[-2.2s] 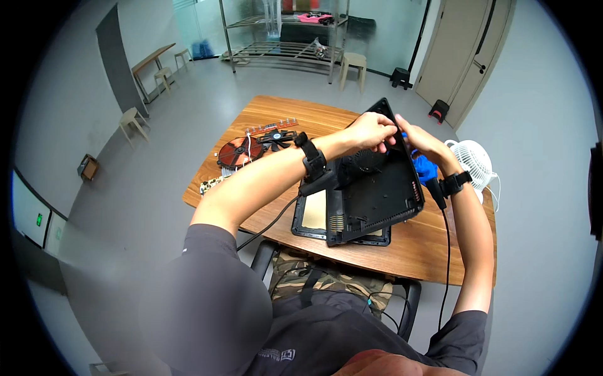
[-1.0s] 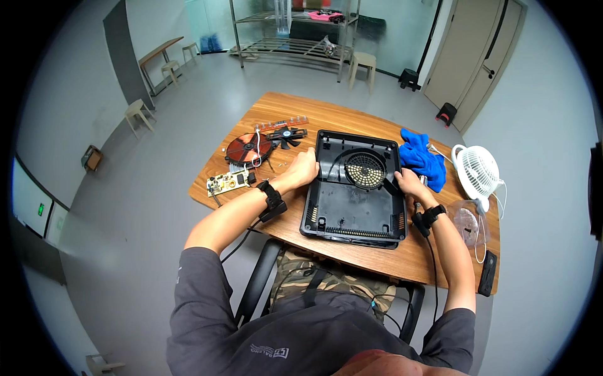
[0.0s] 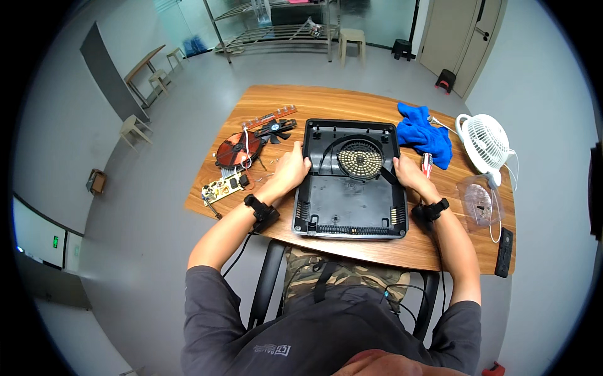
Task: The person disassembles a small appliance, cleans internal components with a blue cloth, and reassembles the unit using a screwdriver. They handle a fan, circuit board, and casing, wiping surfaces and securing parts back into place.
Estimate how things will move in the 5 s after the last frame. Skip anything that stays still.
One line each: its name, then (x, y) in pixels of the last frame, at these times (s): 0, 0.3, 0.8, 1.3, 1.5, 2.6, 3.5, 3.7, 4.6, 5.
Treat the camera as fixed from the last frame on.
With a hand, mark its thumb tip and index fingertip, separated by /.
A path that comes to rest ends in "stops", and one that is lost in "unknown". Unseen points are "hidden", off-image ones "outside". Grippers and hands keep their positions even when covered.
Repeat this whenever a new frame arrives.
white wired temperature sensor: (247, 162) (247, 162) (247, 162) (247, 162) (247, 162) (248, 162) (269, 145) (276, 154) hidden hidden
left hand: (308, 159)/(300, 144) (308, 159)/(300, 145) (272, 154)/(265, 152) (226, 201)/(216, 183) (229, 200)/(219, 180) (226, 200)/(219, 185) (227, 203)/(222, 186) stops
right hand: (392, 158)/(396, 163) (395, 158)/(397, 161) (394, 155)/(397, 160) (389, 145)/(405, 152) (365, 129)/(379, 123) (257, 158)/(247, 152) (282, 145)/(280, 140) (287, 153)/(283, 143) (261, 171)/(239, 146) (259, 169)/(238, 144)

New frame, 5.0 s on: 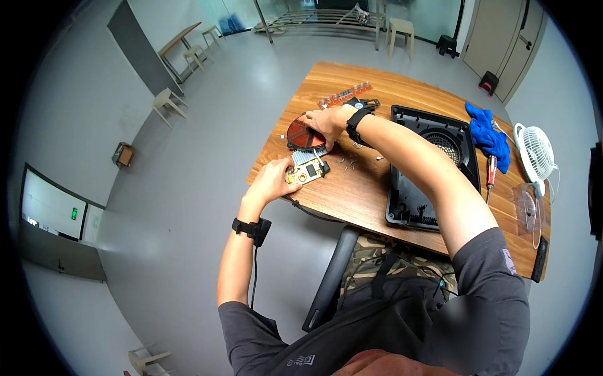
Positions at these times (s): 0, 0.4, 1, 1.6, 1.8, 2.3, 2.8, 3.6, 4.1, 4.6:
circuit board with heatsink: (307, 171) (306, 170) (306, 170) (305, 174) (306, 173) (309, 171) (311, 172) (364, 167) (426, 187) (428, 190)
round copper induction coil: (309, 133) (308, 132) (311, 131) (314, 132) (314, 132) (320, 131) (322, 131) (380, 110) (445, 133) (446, 142)
left hand: (299, 185)/(291, 166) (298, 185)/(290, 166) (298, 185)/(290, 166) (298, 188)/(286, 168) (299, 187)/(285, 169) (303, 186)/(289, 168) (305, 186)/(292, 168) (357, 182)/(346, 158) (418, 200)/(416, 172) (419, 200)/(416, 174)
right hand: (331, 151)/(306, 121) (333, 152)/(304, 123) (337, 154)/(331, 134) (343, 144)/(334, 113) (341, 140)/(338, 114) (342, 141)/(345, 127) (338, 123)/(348, 124) (403, 101)/(407, 105) (468, 128)/(467, 127) (468, 136)/(468, 135)

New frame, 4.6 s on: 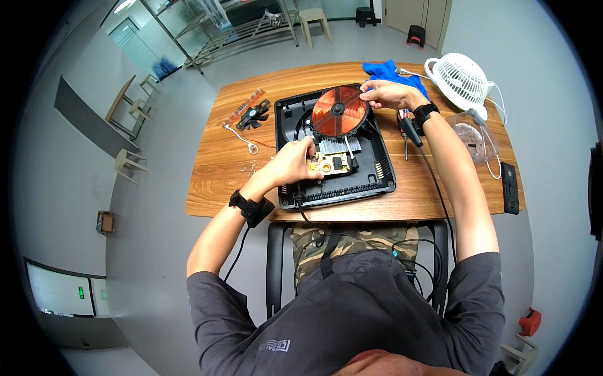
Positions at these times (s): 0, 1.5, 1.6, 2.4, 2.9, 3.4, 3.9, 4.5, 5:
red and white screwdriver: (404, 131) (404, 131) (404, 131) (404, 131) (404, 131) (404, 131) (404, 131) (407, 128) (403, 111)
small metal screw: hidden hidden hidden hidden hidden hidden hidden (243, 169) (255, 162)
left hand: (320, 176)/(309, 153) (325, 178)/(323, 155) (325, 172)/(321, 154) (302, 172)/(304, 161) (304, 174)/(309, 164) (304, 174)/(306, 164) (273, 161)/(274, 155) (238, 170)/(238, 166) (253, 162)/(252, 158)
right hand: (360, 95)/(362, 94) (354, 120)/(353, 105) (352, 130)/(354, 122) (366, 168)/(363, 160) (365, 172)/(366, 160) (357, 151)/(357, 143) (384, 121)/(389, 118) (397, 118)/(409, 107) (392, 98)/(396, 81)

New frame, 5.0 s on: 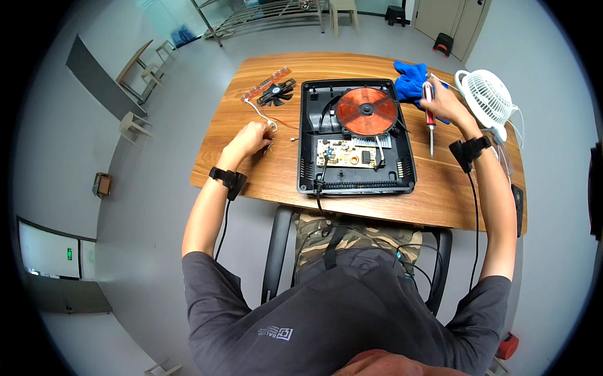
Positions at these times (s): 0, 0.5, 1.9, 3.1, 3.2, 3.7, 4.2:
red and white screwdriver: (430, 116) (379, 76) (343, 97) (346, 87) stops
small metal screw: (270, 141) (265, 132) hidden (326, 128) stops
left hand: (268, 141)/(268, 136) (264, 129)/(265, 129) (314, 127)/(317, 124) (326, 132)/(322, 127) stops
right hand: (421, 101)/(427, 85) (359, 60)/(375, 46) (325, 100)/(332, 79) (330, 83)/(344, 68) stops

